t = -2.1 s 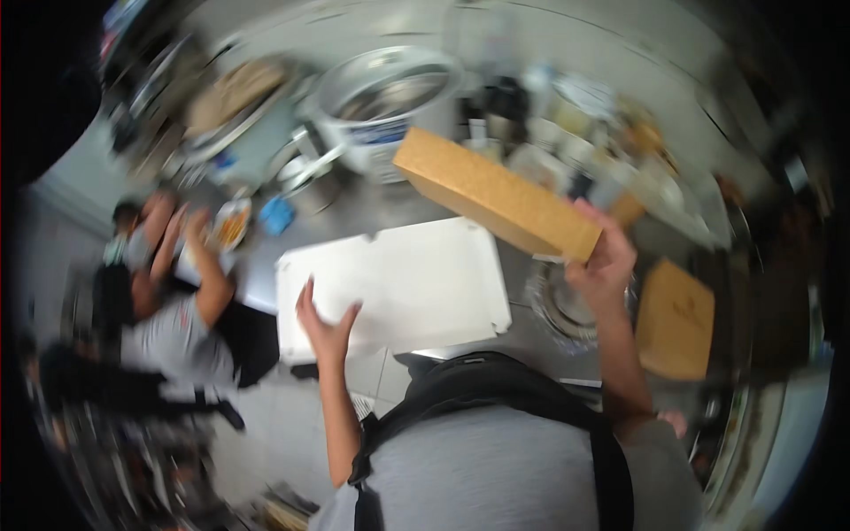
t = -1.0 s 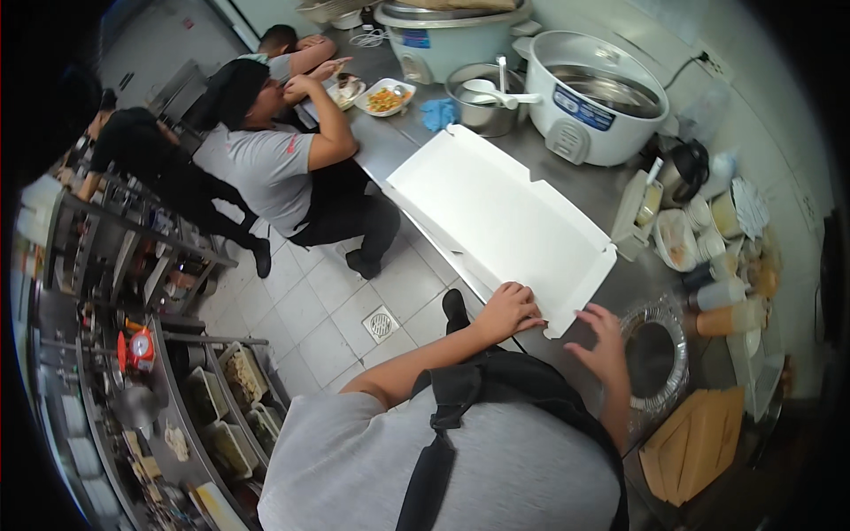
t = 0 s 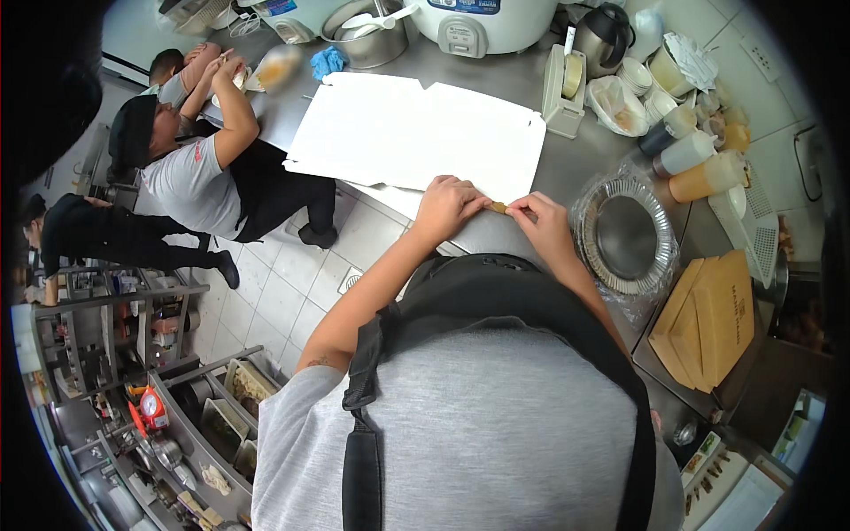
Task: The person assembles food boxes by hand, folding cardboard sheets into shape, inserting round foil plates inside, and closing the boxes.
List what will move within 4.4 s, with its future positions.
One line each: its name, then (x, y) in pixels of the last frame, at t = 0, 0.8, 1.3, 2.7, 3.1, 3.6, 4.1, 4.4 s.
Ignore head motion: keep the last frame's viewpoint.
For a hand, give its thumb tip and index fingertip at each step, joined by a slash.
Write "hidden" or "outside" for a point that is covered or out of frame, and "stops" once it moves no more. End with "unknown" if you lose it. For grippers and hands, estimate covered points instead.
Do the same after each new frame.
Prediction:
brown cardboard food box with white interior: (417, 138) (417, 141) (428, 147) (411, 158) (407, 156) (391, 150) (419, 147) (398, 141)
left hand: (488, 202)/(481, 200) (492, 207)/(486, 209) (495, 220)/(491, 216) (508, 148)/(512, 147) (504, 147)/(505, 144) (506, 143)/(509, 141) (380, 101)/(374, 110) (325, 105)/(330, 112)
right hand: (512, 210)/(515, 207) (507, 212)/(507, 208) (517, 225)/(518, 215) (546, 166)/(541, 162) (546, 161)/(539, 158) (534, 152)/(526, 147) (435, 201)/(385, 195) outside

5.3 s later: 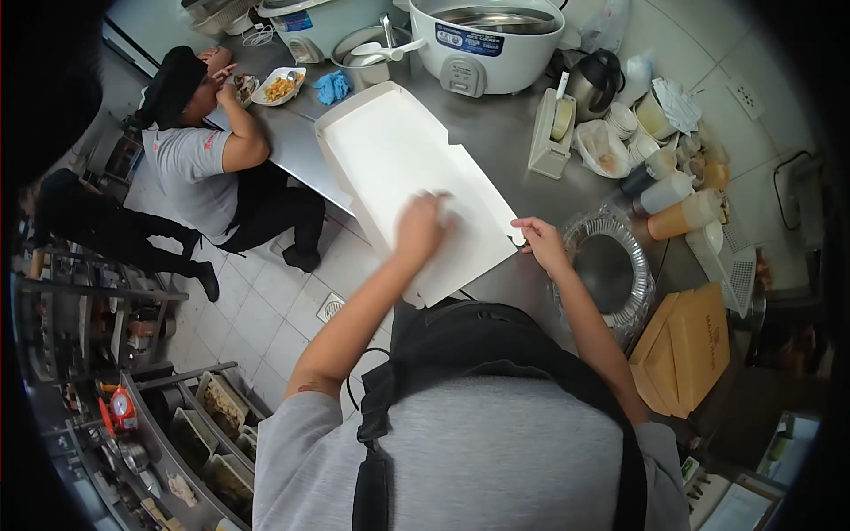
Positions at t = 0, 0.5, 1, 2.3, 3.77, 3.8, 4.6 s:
brown cardboard food box with white interior: (409, 189) (405, 189) (406, 188) (410, 178) (420, 174) (421, 172) (410, 175)
left hand: (451, 221)/(442, 193) (482, 252)/(479, 243) (486, 244)/(477, 247) (494, 244)/(484, 244) (503, 243)/(492, 243) (503, 243)/(493, 243) (489, 246)/(481, 239)
right hand: (520, 231)/(513, 225) (511, 241)/(505, 232) (503, 239)/(503, 236) (505, 238)/(508, 234) (514, 236)/(508, 218) (513, 236)/(507, 217) (505, 233)/(503, 229)

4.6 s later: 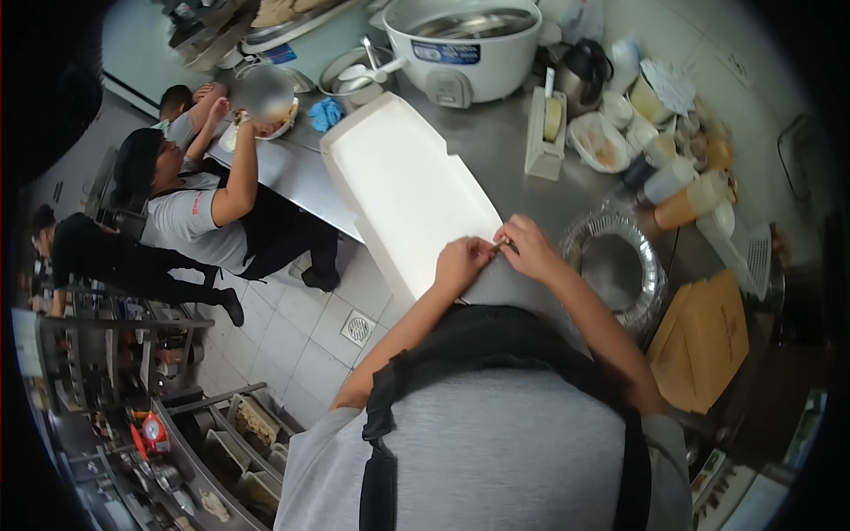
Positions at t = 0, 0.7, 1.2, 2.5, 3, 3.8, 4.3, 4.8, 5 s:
brown cardboard food box with white interior: (409, 194) (418, 196) (415, 200) (428, 173) (426, 180) (432, 194) (425, 199) (441, 226) (438, 225)
left hand: (494, 256)/(486, 250) (403, 296)/(399, 279) (431, 318)/(426, 312) (463, 289)/(455, 288) (440, 297)/(430, 296) (375, 196)/(365, 200) (364, 212)/(356, 217) (376, 218)/(369, 231) (386, 218)/(375, 227)
right hand: (507, 243)/(505, 239) (443, 314)/(438, 298) (433, 298)/(440, 300) (467, 276)/(461, 273) (458, 288)/(452, 283) (472, 157)/(471, 139) (462, 154)/(472, 156) (478, 182)/(490, 190) (469, 190)/(484, 192)

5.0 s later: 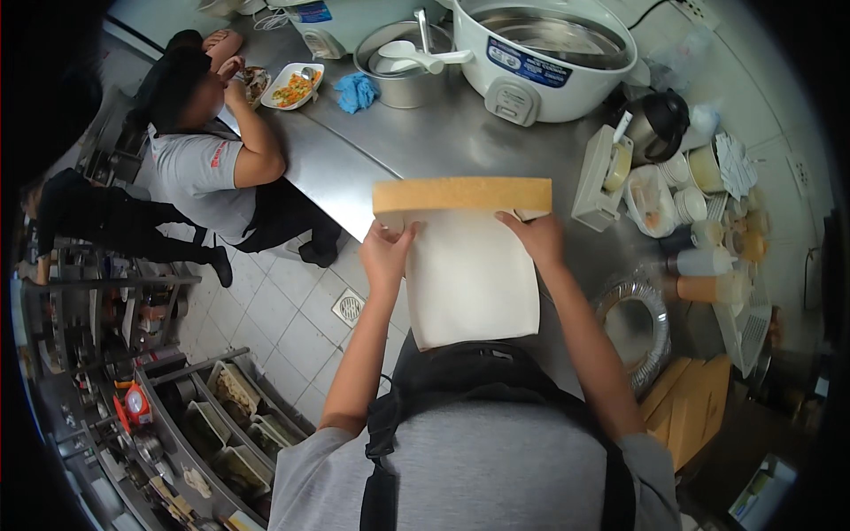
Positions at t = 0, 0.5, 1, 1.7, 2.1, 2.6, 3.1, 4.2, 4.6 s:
brown cardboard food box with white interior: (467, 246) (470, 230) (486, 212) (484, 210) (490, 209) (493, 205) (494, 194) (485, 226) (492, 216)
round foil plate: (627, 340) (627, 340) (627, 340) (623, 333) (643, 317) (490, 288) (494, 270) (478, 274) (485, 271)
left hand: (412, 227)/(398, 234) (427, 223)/(416, 203) (424, 227)/(417, 198) (426, 224)/(419, 195) (432, 225)/(425, 198) (424, 200)/(415, 179) (442, 173)/(432, 162) (429, 217)/(429, 202) (431, 211)/(425, 192)
right hand: (509, 213)/(522, 217) (507, 222)/(527, 204) (626, 294)/(636, 268) (632, 316)/(653, 283) (688, 301)/(692, 297) (525, 251)/(538, 225) (546, 192)/(552, 185) (536, 232)/(546, 219) (549, 224)/(557, 210)

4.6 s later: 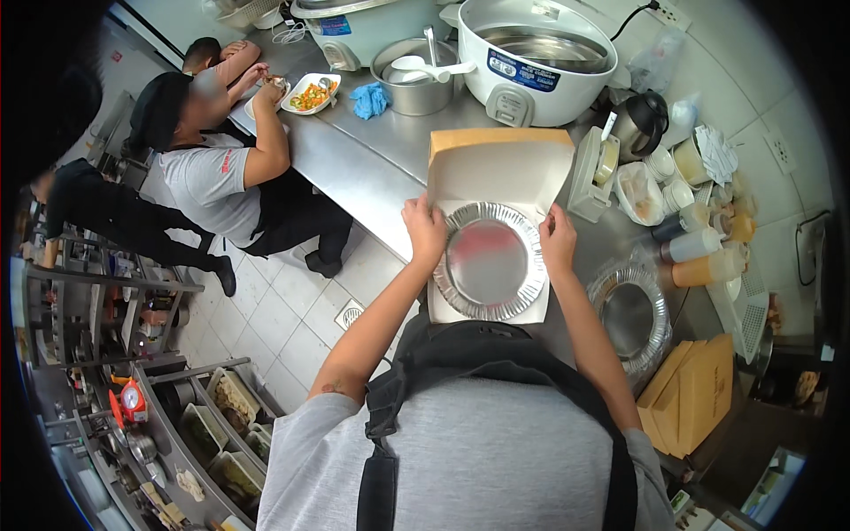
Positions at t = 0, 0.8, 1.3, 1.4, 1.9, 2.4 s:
brown cardboard food box with white interior: (491, 212) (491, 209) (486, 246) (479, 261) (479, 245) (479, 259)
round foil plate: (487, 260) (490, 249) (486, 280) hidden hidden hidden
left hand: (434, 209)/(429, 192) (419, 182)/(429, 173) (429, 194)/(444, 197) (435, 224)/(443, 210) (431, 229)/(427, 215) (432, 279)/(415, 262)
right hand: (544, 219)/(550, 205) (557, 201)/(543, 199) (536, 211)/(530, 204) (531, 233)/(533, 215) (528, 238)/(522, 221) (530, 291)/(526, 274)

